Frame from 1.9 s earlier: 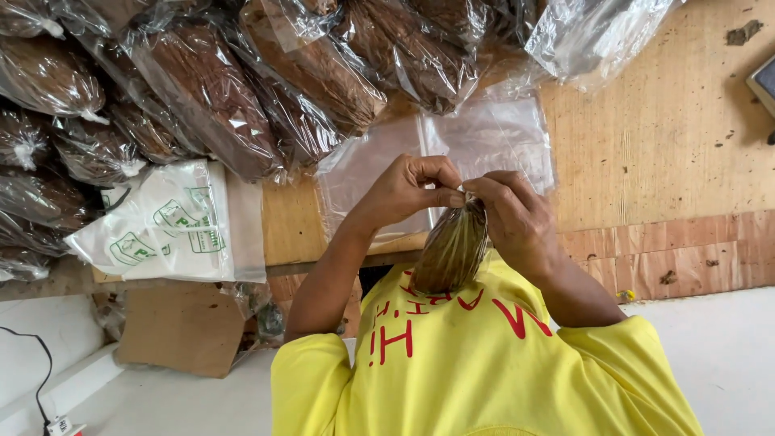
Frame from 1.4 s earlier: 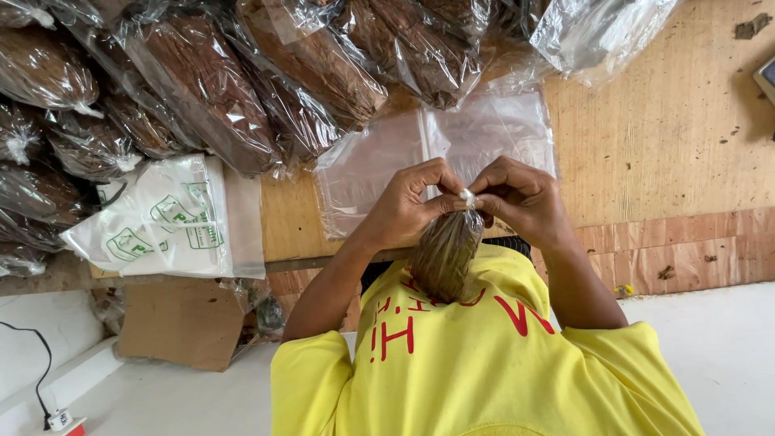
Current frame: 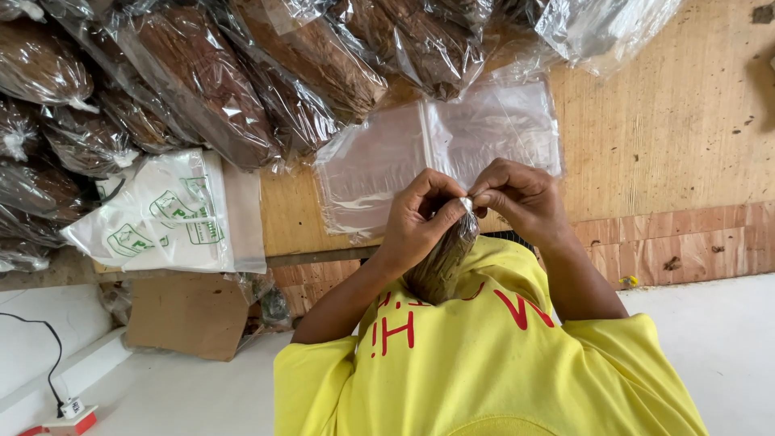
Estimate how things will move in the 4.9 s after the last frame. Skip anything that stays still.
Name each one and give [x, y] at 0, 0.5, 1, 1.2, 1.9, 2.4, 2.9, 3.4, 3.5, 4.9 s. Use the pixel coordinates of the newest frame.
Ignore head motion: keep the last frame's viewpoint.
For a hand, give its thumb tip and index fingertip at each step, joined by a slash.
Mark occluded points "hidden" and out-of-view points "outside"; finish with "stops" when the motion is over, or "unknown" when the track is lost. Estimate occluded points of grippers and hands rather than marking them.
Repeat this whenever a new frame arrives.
tobacco bundle in knotted clear bag: [443, 258] [442, 256] [452, 233] [450, 225] [457, 226] [454, 224] [456, 219] [462, 209] [461, 206] [462, 130]
left hand: [466, 200]/[461, 191] [463, 195]/[460, 190] [431, 180]/[422, 181] [421, 168]/[405, 153] [404, 136]/[426, 152] [421, 140]/[421, 145] [406, 133]/[409, 135] [442, 183]/[440, 151] [445, 192]/[440, 156] [422, 154]/[401, 133]
right hand: [475, 195]/[474, 196] [476, 187]/[475, 190] [455, 265]/[446, 165] [428, 245]/[434, 175] [440, 239]/[437, 182] [438, 236]/[435, 181] [441, 225]/[440, 178] [454, 219]/[451, 173] [453, 217]/[451, 170] [534, 146]/[554, 108]

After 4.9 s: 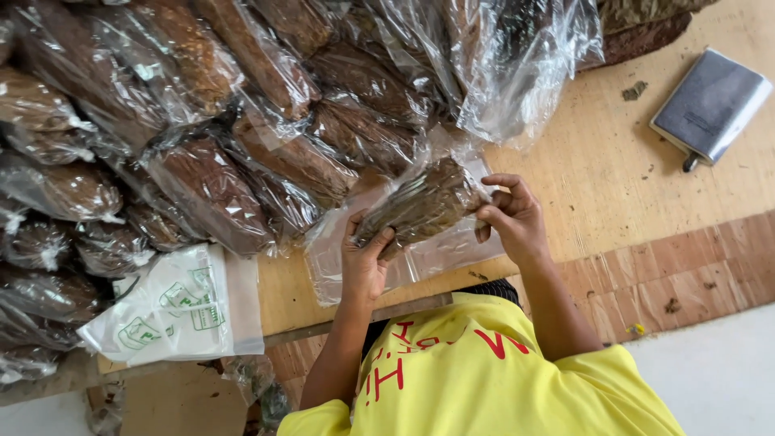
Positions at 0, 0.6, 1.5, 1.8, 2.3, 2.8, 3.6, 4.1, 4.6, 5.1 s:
tobacco bundle in knotted clear bag: [420, 206] [448, 236] [236, 170] outside outside outside outside hidden hidden hidden
left hand: [391, 228]/[372, 214] [426, 246]/[422, 226] [257, 255]/[245, 241] [43, 282]/outside [29, 204]/outside outside outside outside [411, 233]/[417, 214] [479, 244]/[478, 193]
right hand: [478, 211]/[488, 181] [482, 198]/[483, 208] [515, 181]/[513, 182] [513, 180]/[510, 182] [518, 181]/[516, 181] [519, 179]/[519, 179] [515, 177]/[514, 176] [515, 178]/[516, 174] [506, 182]/[504, 176] [497, 182]/[498, 176]

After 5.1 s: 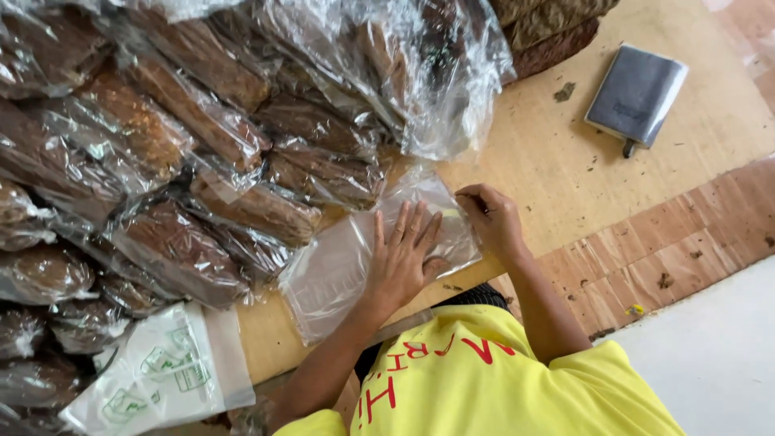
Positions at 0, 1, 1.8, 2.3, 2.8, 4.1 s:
left hand: [451, 261]/[441, 212] [432, 251]/[411, 208] [425, 241]/[409, 201] [426, 242]/[409, 203] [426, 246]/[410, 207] [424, 248]/[410, 210]
right hand: [460, 198]/[459, 192] [454, 223]/[452, 197] unknown

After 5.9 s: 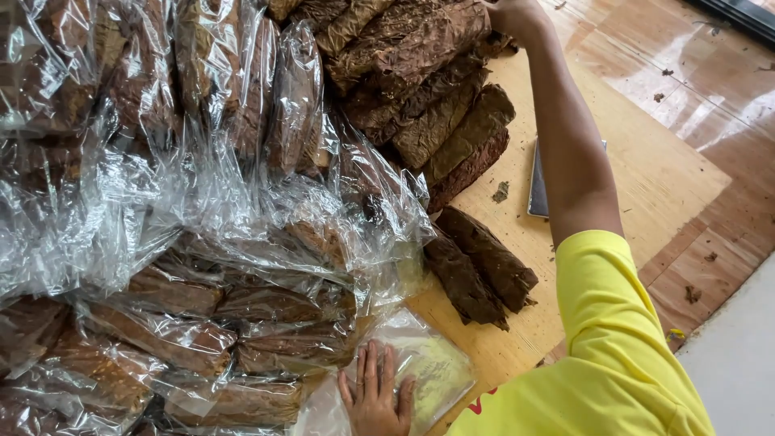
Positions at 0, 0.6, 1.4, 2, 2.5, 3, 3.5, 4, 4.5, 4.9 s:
bunch of brown tobacco leaf rolls: hidden outside outside outside outside outside outside outside outside [602, 28]
left hand: [412, 380]/[389, 348] [415, 377]/[391, 347] [417, 380]/[395, 348] [417, 377]/[395, 344] [415, 377]/[393, 347] [414, 374]/[391, 346] [397, 353]/[392, 339] [395, 348]/[391, 342] [401, 354]/[388, 342] [416, 384]/[391, 348]

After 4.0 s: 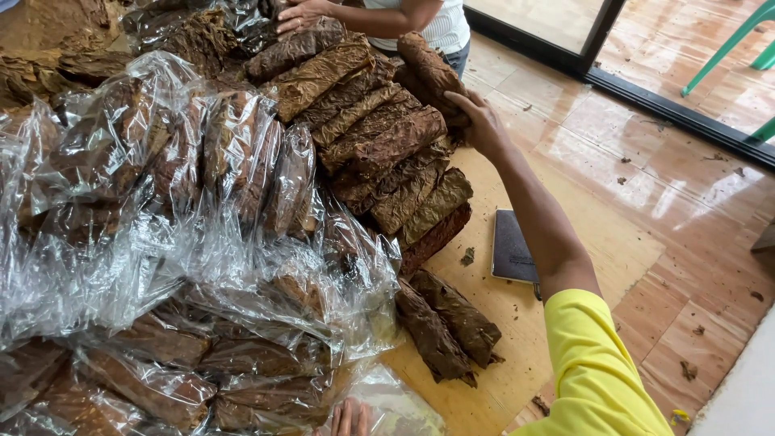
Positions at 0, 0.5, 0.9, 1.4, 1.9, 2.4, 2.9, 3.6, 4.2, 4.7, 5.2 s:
bunch of brown tobacco leaf rolls: [434, 79] [453, 59] [517, 133] [490, 246] [483, 273] [479, 296] stops
single reddish-brown tobacco leaf roll: hidden hidden hidden hidden hidden [515, 241] [360, 411] outside [469, 401] [442, 413] [399, 423]
left hand: [367, 412]/[363, 404] [373, 417]/[359, 403] outside/[359, 404] outside/[362, 408] outside/[360, 407] outside/[363, 420] outside/[338, 407] outside outside/[364, 414] outside outside
right hand: [465, 121]/[444, 93] [479, 90]/[485, 61] [533, 151]/[563, 120] [536, 309]/[517, 290] [492, 319]/[505, 270] [540, 276]/[546, 258] [410, 432]/[398, 424] outside [488, 399]/[452, 370] [448, 417]/[439, 407] outside

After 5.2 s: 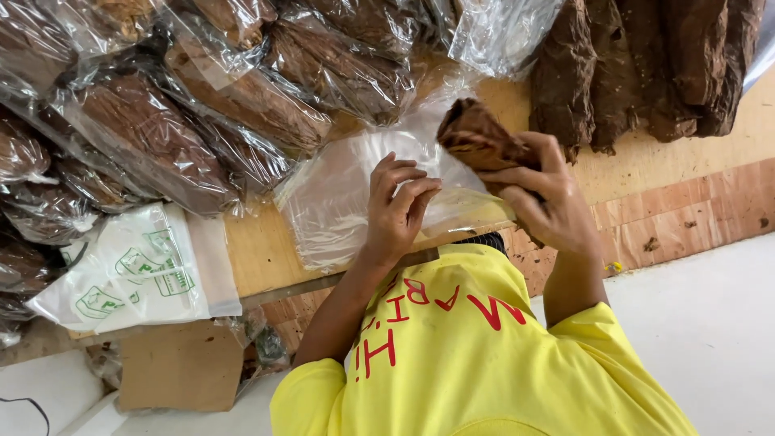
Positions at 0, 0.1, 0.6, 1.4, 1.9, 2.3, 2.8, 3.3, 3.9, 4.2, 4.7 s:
single reddish-brown tobacco leaf roll: [503, 157] [491, 155] [484, 158] [506, 141] [476, 152] [494, 134] [520, 156] [477, 151] [465, 165] [460, 167] [455, 179]
empty clear plastic bag: [394, 188] [394, 187] [386, 187] [385, 183] [376, 188] [362, 193] [387, 175] [376, 182] [381, 180] [378, 182] [371, 184]
left hand: [437, 186]/[438, 181] [440, 185]/[439, 179] [450, 184]/[432, 174] [463, 211]/[462, 159] [457, 187]/[440, 170] [352, 203]/[349, 198] [444, 191]/[431, 193] [441, 177]/[453, 164] [453, 189]/[427, 166] [456, 196]/[442, 188] [447, 212]/[439, 177]
right hand: [501, 192]/[490, 180] [484, 190]/[485, 183] [468, 184]/[481, 177] [474, 183]/[494, 157] [467, 174]/[471, 168] [481, 156]/[487, 158] [493, 187]/[504, 174] [466, 177]/[469, 170] [455, 186]/[467, 187] [449, 198]/[460, 191] [448, 205]/[448, 196]

